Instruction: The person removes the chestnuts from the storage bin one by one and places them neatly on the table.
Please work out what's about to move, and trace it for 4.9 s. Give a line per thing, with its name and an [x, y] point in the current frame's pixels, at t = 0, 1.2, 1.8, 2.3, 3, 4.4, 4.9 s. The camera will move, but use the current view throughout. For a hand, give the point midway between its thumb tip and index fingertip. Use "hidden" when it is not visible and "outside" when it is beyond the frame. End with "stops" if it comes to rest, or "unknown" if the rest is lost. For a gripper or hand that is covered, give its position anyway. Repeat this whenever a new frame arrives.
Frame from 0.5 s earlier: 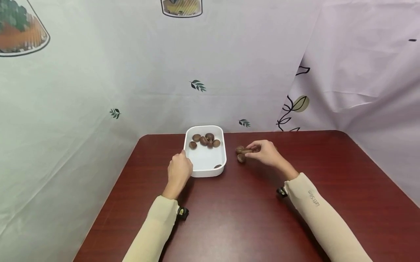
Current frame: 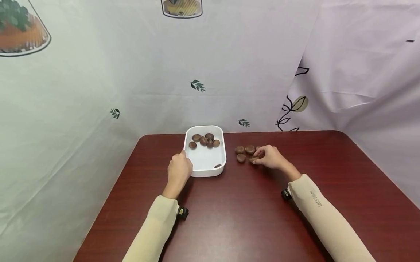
brown chestnut: [217, 167] hidden hidden hidden [196, 165] [258, 156] [266, 162]
right hand: [252, 161] [205, 161] [203, 164] [199, 170] [188, 169] [254, 154] [263, 162]

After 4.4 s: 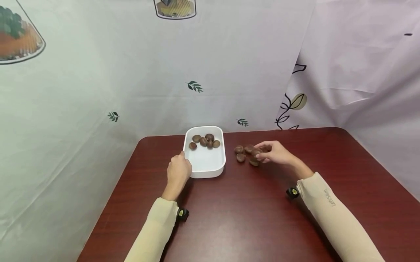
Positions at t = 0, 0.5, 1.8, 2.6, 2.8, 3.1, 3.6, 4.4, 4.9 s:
brown chestnut: [257, 155] [265, 161] stops
brown chestnut: [210, 144] [210, 144] [210, 144] [210, 144] [210, 144] [210, 144] [210, 144] [203, 148] [199, 150]
right hand: [253, 153] [263, 161] [260, 159] [265, 155] [262, 152] [241, 149] [212, 146] [202, 143] [197, 151]

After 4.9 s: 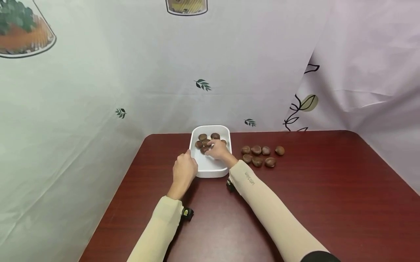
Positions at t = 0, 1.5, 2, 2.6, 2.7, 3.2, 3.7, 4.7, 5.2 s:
brown chestnut: [205, 149] [202, 153] [213, 146] [270, 149] [277, 151] [283, 158] [284, 161] stops
right hand: [203, 150] [198, 154] [208, 148] [264, 149] [272, 152] [284, 160] [284, 162] [272, 156] [220, 148]

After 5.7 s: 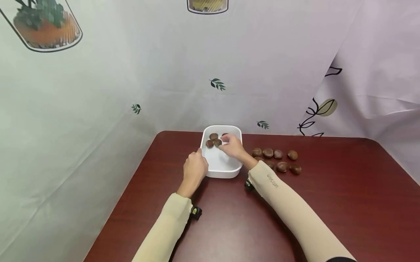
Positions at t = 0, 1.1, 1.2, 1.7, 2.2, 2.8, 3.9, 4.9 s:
brown chestnut: [217, 143] [217, 146] [217, 146] [218, 148] [217, 150] [220, 147] [243, 154] [261, 164]
right hand: [217, 143] [211, 149] [211, 149] [212, 152] [213, 152] [216, 147] [240, 155] [257, 165]

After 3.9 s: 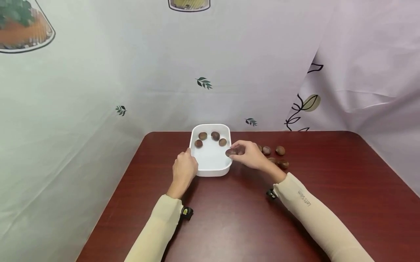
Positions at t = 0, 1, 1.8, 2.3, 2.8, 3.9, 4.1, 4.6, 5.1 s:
brown chestnut: [231, 152] [249, 161] [250, 168] [246, 170] stops
brown chestnut: [199, 143] [199, 143] [199, 143] [199, 143] [199, 143] [199, 143] [199, 143] [198, 143] [197, 154]
right hand: [228, 154] [245, 163] [247, 170] [246, 171] [232, 156] [194, 149] [194, 149] [193, 147] [191, 157]

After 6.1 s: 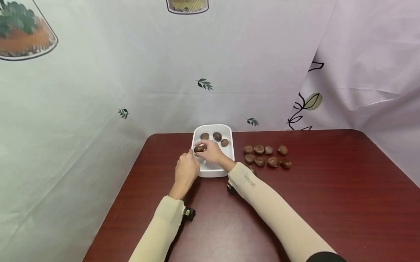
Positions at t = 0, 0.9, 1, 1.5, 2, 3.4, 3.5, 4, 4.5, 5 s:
brown chestnut: [199, 148] [217, 150] [221, 150] [237, 154] [253, 163] [260, 174] [260, 173] [261, 174] hidden hidden
right hand: [192, 151] [211, 152] [216, 153] [232, 158] [249, 167] [257, 177] [257, 176] [248, 161] [218, 154] [215, 154]

